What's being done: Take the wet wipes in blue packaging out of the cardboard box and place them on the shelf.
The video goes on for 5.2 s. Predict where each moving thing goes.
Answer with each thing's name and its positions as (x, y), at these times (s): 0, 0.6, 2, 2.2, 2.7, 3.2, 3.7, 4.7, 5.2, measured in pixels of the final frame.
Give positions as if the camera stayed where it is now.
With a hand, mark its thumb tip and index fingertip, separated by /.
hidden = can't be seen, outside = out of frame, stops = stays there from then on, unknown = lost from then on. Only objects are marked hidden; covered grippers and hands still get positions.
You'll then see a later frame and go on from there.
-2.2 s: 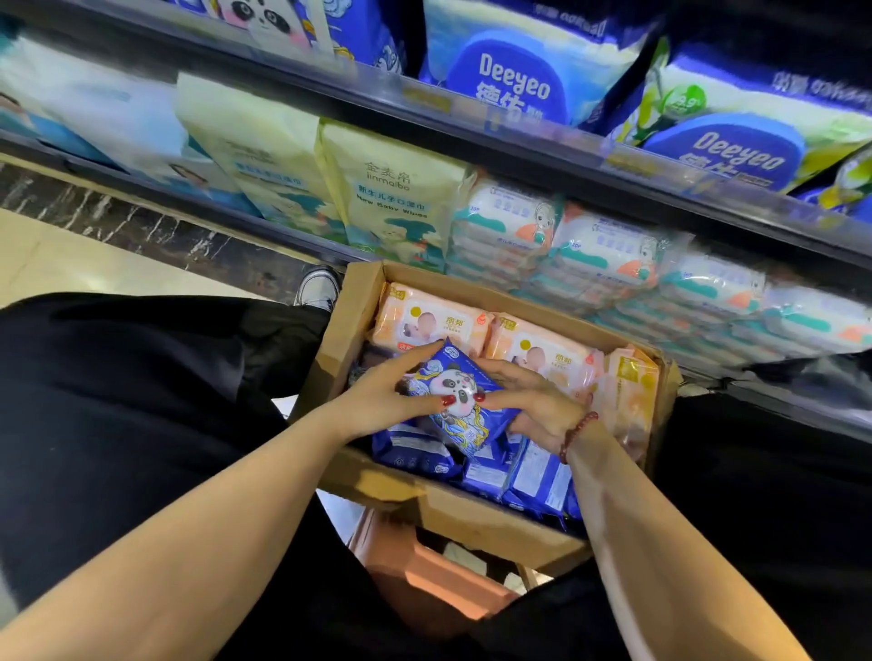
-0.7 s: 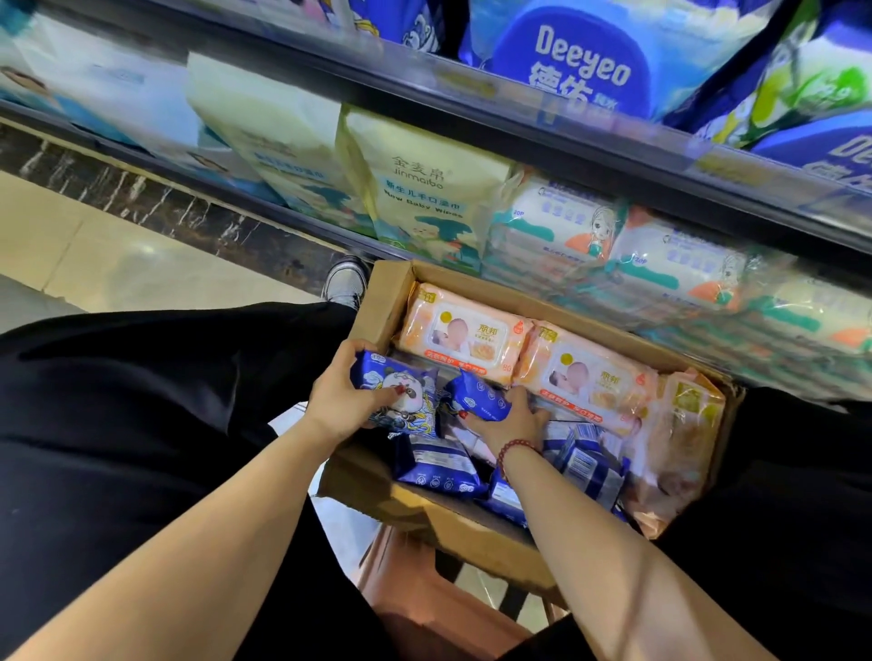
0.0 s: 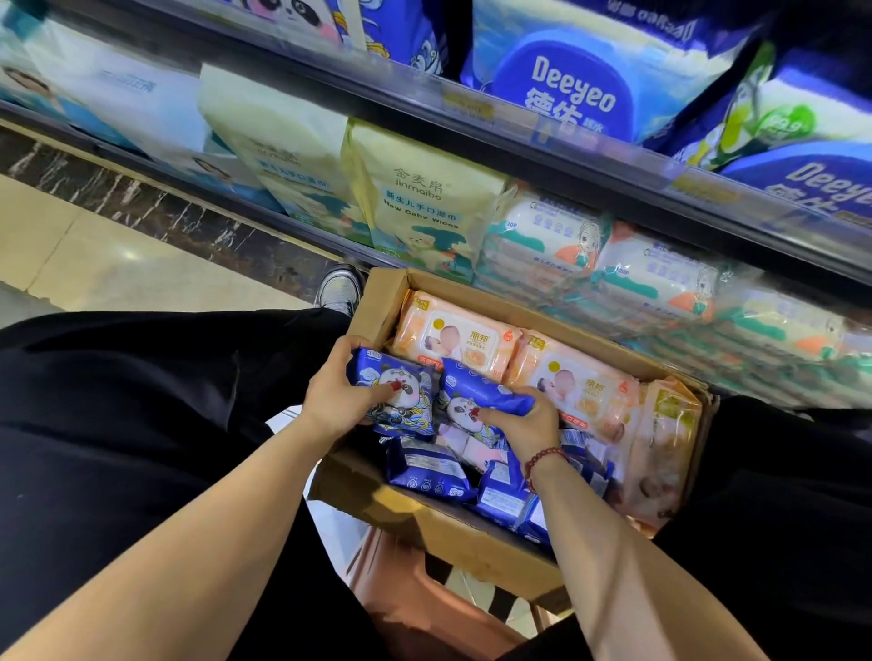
blue panda wet wipes pack: (395, 391) (395, 354) hidden hidden hidden hidden hidden hidden hidden
blue panda wet wipes pack: (480, 403) (513, 343) hidden hidden hidden hidden hidden hidden hidden
left hand: (399, 385)/(370, 352) (400, 350)/(368, 307) unknown
right hand: (472, 420)/(498, 401) (524, 343)/(571, 297) unknown

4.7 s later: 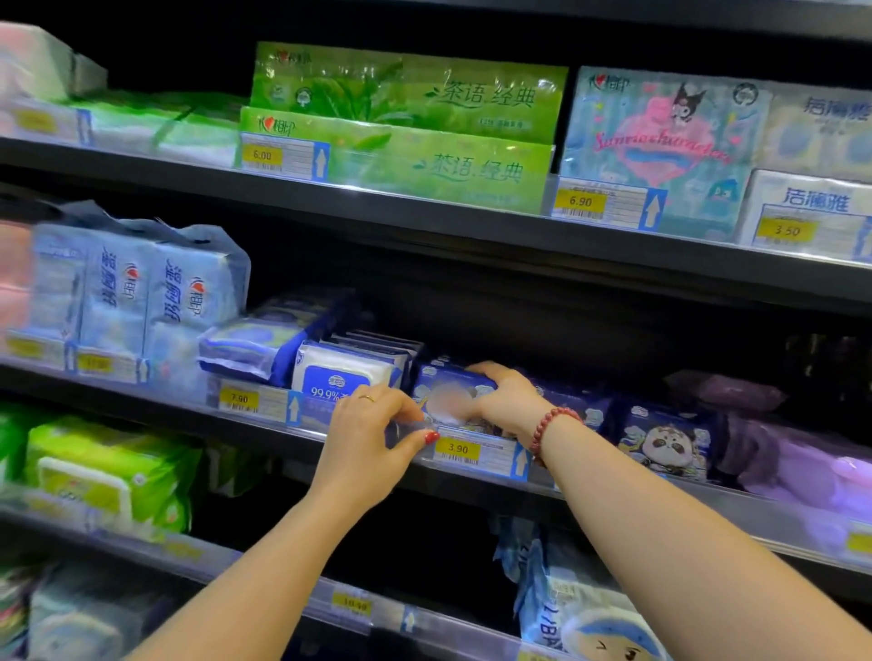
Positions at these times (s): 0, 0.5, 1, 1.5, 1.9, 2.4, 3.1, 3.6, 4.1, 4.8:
left hand: (435, 435)/(423, 421) (436, 431)/(422, 419) (439, 541)/(435, 476) outside outside outside outside outside outside outside
right hand: (447, 412)/(460, 369) (448, 411)/(466, 366) (484, 522)/(497, 448) outside outside outside outside outside outside outside

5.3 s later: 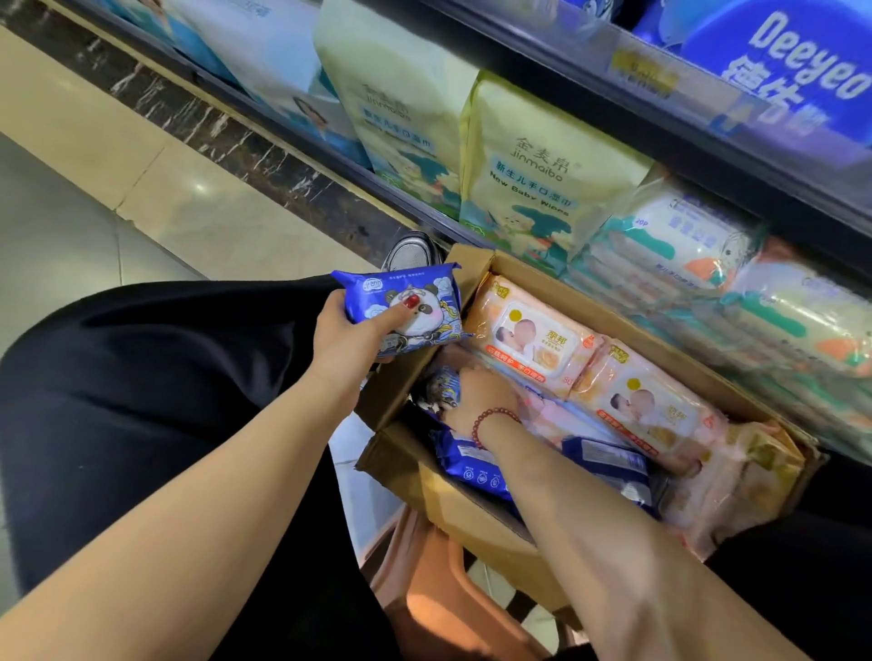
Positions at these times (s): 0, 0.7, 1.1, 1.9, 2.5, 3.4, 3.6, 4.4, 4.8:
blue panda wet wipes pack: (403, 309) (604, 192) hidden hidden hidden hidden hidden hidden hidden
blue panda wet wipes pack: (440, 391) outside hidden hidden hidden hidden hidden hidden hidden
left hand: (413, 301)/(381, 291) (602, 180)/(549, 129) unknown
right hand: (446, 409)/(457, 377) outside unknown

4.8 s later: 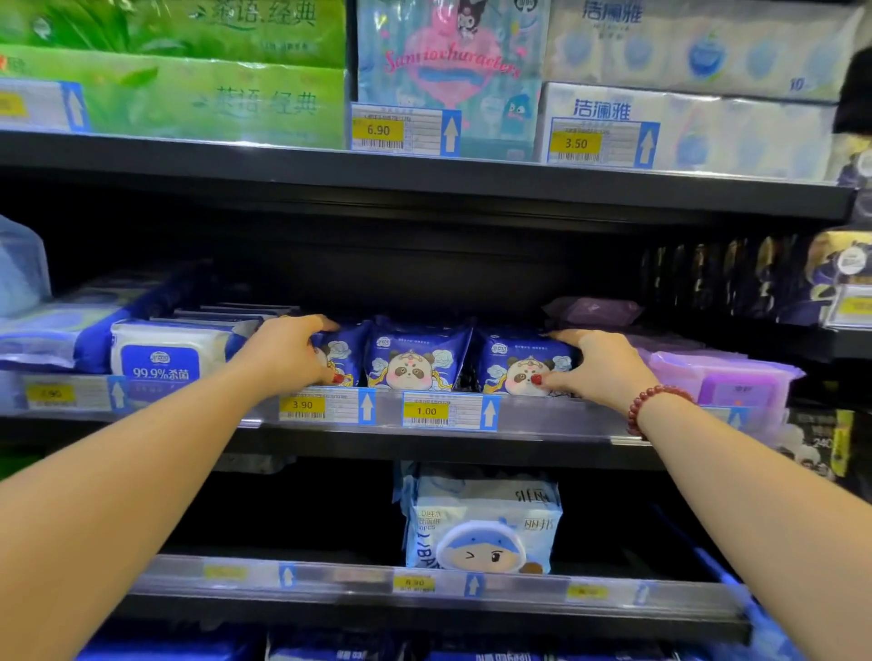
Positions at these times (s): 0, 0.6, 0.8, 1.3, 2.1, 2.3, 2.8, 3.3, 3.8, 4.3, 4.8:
left hand: (338, 371)/(335, 322) (393, 543)/(402, 479) outside/(390, 645) outside outside outside outside outside outside outside outside
right hand: (533, 376)/(550, 330) (516, 516)/(524, 460) outside/(490, 658) outside outside outside outside outside outside outside outside

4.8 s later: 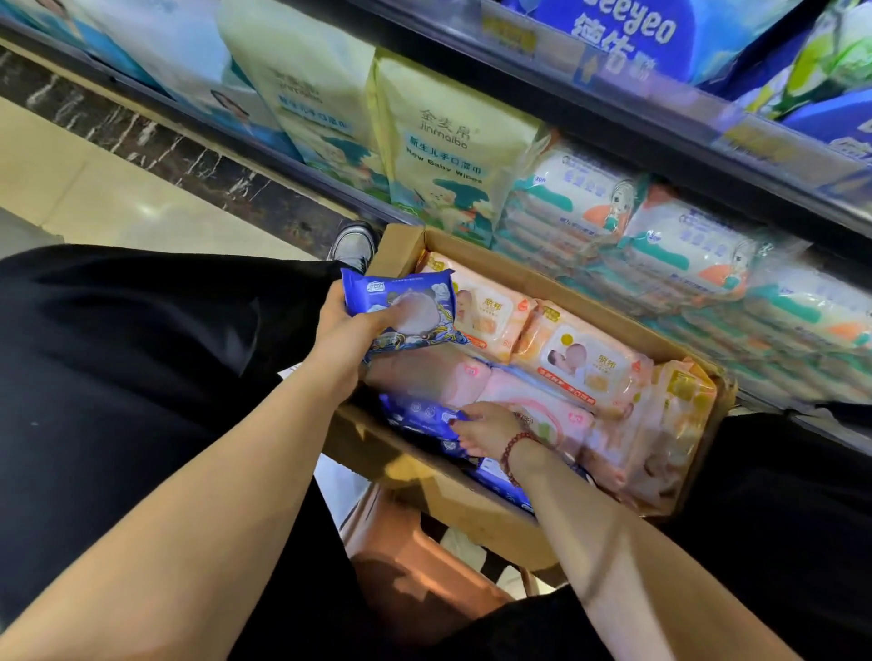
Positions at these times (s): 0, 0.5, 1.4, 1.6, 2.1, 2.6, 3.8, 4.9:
blue panda wet wipes pack: (405, 312) (377, 305) (383, 281) (406, 259) hidden hidden hidden hidden
blue panda wet wipes pack: (426, 417) (431, 404) (454, 367) (489, 340) outside hidden hidden hidden
left hand: (409, 311)/(380, 288) (383, 301)/(354, 283) (389, 280)/(364, 258) (405, 257)/(384, 230) unknown
right hand: (452, 426)/(457, 415) (435, 410)/(465, 384) (446, 363)/(468, 359) (486, 339)/(497, 335) outside unknown

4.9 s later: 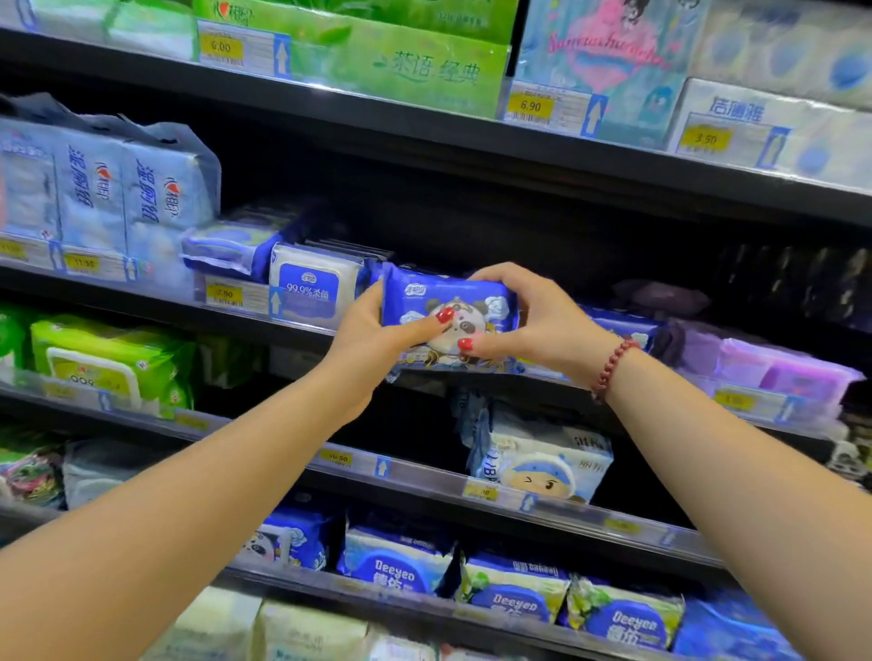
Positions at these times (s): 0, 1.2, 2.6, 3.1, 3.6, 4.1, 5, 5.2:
blue panda wet wipes pack: (448, 320) (515, 319) hidden hidden hidden hidden hidden hidden
left hand: (449, 315)/(433, 291) (421, 305)/(412, 317) outside outside outside outside outside outside
right hand: (461, 348)/(467, 289) (524, 335)/(534, 300) outside outside outside outside outside outside

